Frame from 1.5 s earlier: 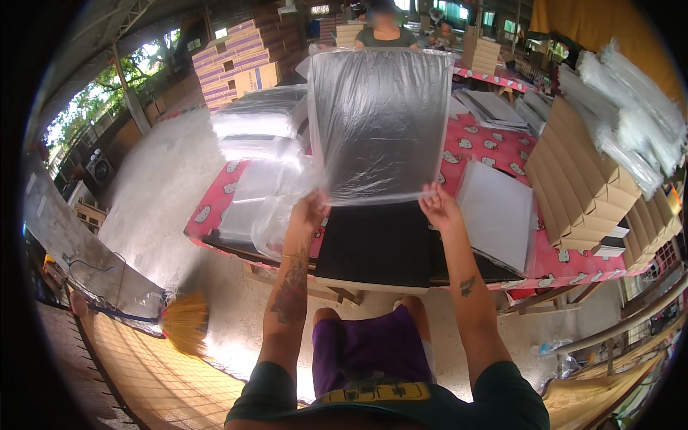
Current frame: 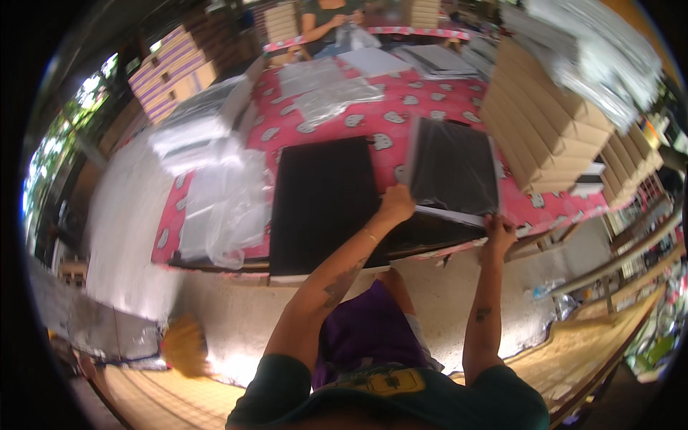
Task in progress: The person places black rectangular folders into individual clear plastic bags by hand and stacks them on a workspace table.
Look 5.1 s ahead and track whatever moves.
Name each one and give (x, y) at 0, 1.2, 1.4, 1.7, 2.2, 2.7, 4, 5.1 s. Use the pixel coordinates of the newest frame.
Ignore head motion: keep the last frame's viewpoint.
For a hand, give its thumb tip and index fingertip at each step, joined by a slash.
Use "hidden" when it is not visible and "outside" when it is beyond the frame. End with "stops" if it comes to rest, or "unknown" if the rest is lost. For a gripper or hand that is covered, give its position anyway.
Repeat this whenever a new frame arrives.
clear plastic bag: (239, 210) (298, 221) (295, 208) (318, 219) (321, 228) (332, 220) (349, 255) (351, 292)
left hand: (418, 199)/(410, 197) (286, 209)/(291, 201) (323, 219)/(329, 213) (305, 204)/(297, 195) (301, 207)/(296, 207) (282, 245)/(284, 238) (256, 263)/(276, 261) (281, 294)/(281, 277)
right hand: (502, 217)/(503, 218) (321, 206)/(329, 177) (321, 190)/(324, 177) (315, 200)/(310, 181) (334, 204)/(327, 198) (373, 203)/(357, 183) (409, 254)/(404, 249) (413, 282)/(404, 257)

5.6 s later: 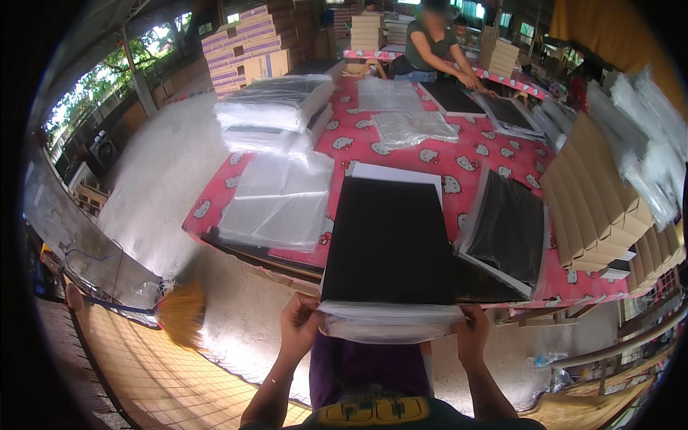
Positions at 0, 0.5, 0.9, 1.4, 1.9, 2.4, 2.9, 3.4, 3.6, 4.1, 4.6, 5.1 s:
black and white rectangular folder: (389, 236) (393, 171) (390, 142) (412, 154) (370, 116) (485, 112) (518, 212) (514, 229) stops
clear plastic bag: (389, 321) (401, 145) (392, 131) (415, 151) (370, 117) (482, 112) (522, 216) (516, 231) stops
clear plastic bag: hidden hidden hidden hidden hidden (289, 198) (289, 198) (288, 197) (293, 201) (366, 237) (380, 264) (396, 278)
left hand: (319, 310)/(320, 291) (284, 153)/(294, 125) (313, 177)/(319, 168) (335, 178)/(337, 164) (327, 195)/(332, 186) (422, 247)/(432, 247) (300, 225)/(298, 214) (291, 228)/(289, 228) (280, 208)/(282, 211) (380, 266)/(378, 256) (350, 268)/(352, 265) (349, 272)/(354, 257)
right hand: (458, 321)/(457, 305) (519, 176)/(511, 155) (475, 167)/(467, 163) (467, 200)/(468, 184) (472, 242)/(461, 235) (553, 219)/(539, 193) (539, 258)/(536, 251) (543, 272)/(534, 271) (541, 281)/(546, 280) (387, 270)/(379, 263) (426, 284)/(422, 269) (426, 286)/(437, 278)

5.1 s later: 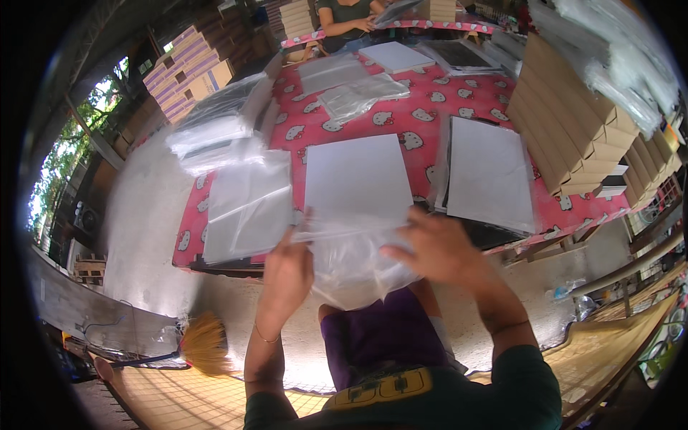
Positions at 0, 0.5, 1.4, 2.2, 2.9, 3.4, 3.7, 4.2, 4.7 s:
black and white rectangular folder: (358, 188) (358, 188) (358, 188) (359, 215) (339, 145) (349, 118) (310, 96) (381, 126) (484, 175)
clear plastic bag: (353, 258) (397, 291) (358, 290) (364, 293) (330, 125) (346, 116) (310, 96) (381, 126) (484, 175)
clear plastic bag: hidden hidden hidden hidden hidden hidden (239, 221) (239, 221) (248, 205)
left hand: (317, 261)/(318, 245) (338, 309)/(332, 295) (289, 279)/(297, 266) (306, 298)/(303, 278) (212, 177)/(223, 151) (292, 196)/(292, 188) (279, 159)/(276, 147) (358, 216)/(362, 220) (256, 237)/(253, 237)
right hand: (396, 256)/(408, 243) (453, 254)/(430, 253) (438, 306)/(427, 303) (430, 281)/(433, 254) (471, 109)/(451, 94) (423, 174)/(419, 170) (423, 174)/(421, 173) (446, 187)/(447, 186) (508, 217)/(502, 220)

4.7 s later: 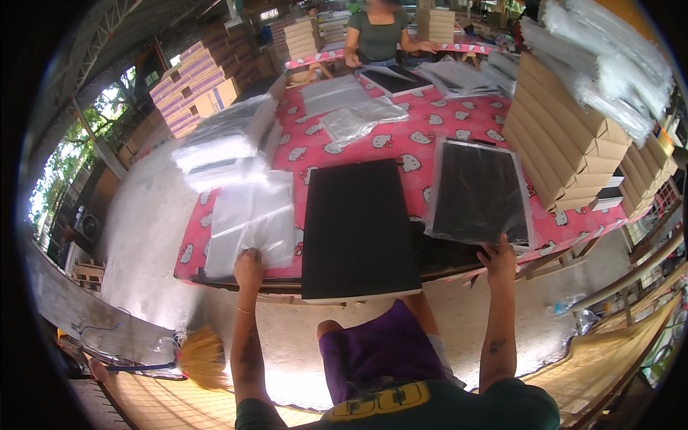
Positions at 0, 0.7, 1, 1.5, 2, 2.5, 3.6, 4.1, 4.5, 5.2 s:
clear plastic bag: (252, 220) (312, 252) (325, 260) (325, 256) (325, 252) (332, 256) (346, 266) (305, 268) (301, 286) (238, 314)
left hand: (258, 252)/(255, 252) (372, 274)/(362, 251) (356, 269)/(353, 268) (357, 270)/(350, 260) (324, 254)/(322, 256) (356, 272)/(352, 271) (305, 261)/(302, 255) (359, 291)/(371, 247) (332, 289)/(338, 280) (292, 286)/(316, 294)
right hand: (504, 234)/(498, 237) (374, 262)/(370, 250) (383, 265)/(380, 261) (379, 270)/(372, 265) (389, 277)/(384, 271) (380, 267)/(376, 259) (458, 252)/(451, 238) (392, 310)/(387, 303) (441, 257)/(452, 251) (455, 297)/(438, 290)

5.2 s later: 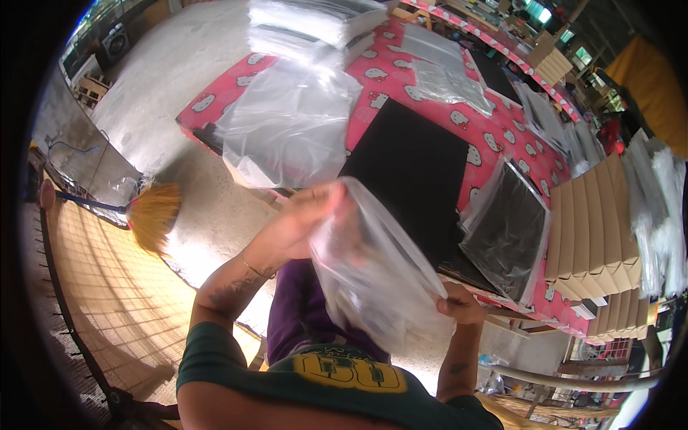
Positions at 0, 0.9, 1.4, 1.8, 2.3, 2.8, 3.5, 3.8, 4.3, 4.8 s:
black and white rectangular folder: (409, 177) (409, 177) (395, 184) (397, 189) (418, 200) (430, 83) (452, 73) (437, 42) (521, 101) (514, 221)
clear plastic bag: (376, 263) (385, 296) (369, 262) (378, 270) (438, 236) (454, 56) (476, 74) (464, 40) (528, 103) (516, 224)
clear plastic bag: hidden hidden hidden hidden hidden (297, 140) (297, 140) (297, 140) (297, 140) (302, 117)
left hand: (341, 209)/(356, 231) (319, 269)/(325, 267) (308, 239)/(310, 204) (318, 242)/(321, 215) (298, 146)/(326, 111) (329, 41)/(342, 36) (364, 57)/(360, 45) (366, 19)/(364, 12) (430, 181)/(429, 193) (294, 146)/(294, 135)
right hand: (458, 303)/(446, 288) (454, 300)/(445, 283) (429, 286)/(439, 265) (450, 288)/(455, 269) (552, 266)/(562, 223) (513, 125)/(507, 118) (512, 153)/(505, 144) (529, 189)/(519, 166) (545, 205)/(547, 196) (522, 270)/(526, 269)

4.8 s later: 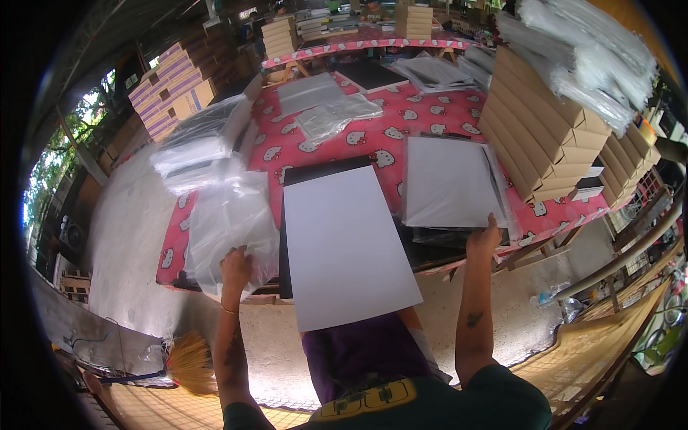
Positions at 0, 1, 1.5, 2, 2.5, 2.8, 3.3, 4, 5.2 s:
black and white rectangular folder: (451, 183) (409, 204) stops
clear plastic bag: (454, 185) (409, 204) stops
black and white rectangular folder: (344, 245) (344, 245) (344, 245) (344, 245) (344, 245) (344, 245) (344, 245) (344, 245) (308, 149)
clear plastic bag: (231, 231) (237, 259) (310, 218) (189, 324) (194, 356) (196, 360) (180, 404) (280, 340) (258, 134)
left hand: (245, 253)/(241, 245) (259, 236)/(257, 237) (127, 237)/(126, 238) (304, 236)/(299, 228) (281, 273)/(285, 268) (312, 252)/(312, 233) (320, 303)/(307, 302) (299, 335)/(300, 330) (222, 185)/(226, 172)
right hand: (492, 215)/(497, 210) (292, 251)/(289, 250) (460, 166)/(450, 165) (354, 241)/(336, 230) (396, 242)/(381, 206) (363, 275)/(361, 254) (420, 262)/(406, 260) (456, 292)/(438, 277) (403, 130)/(395, 123)

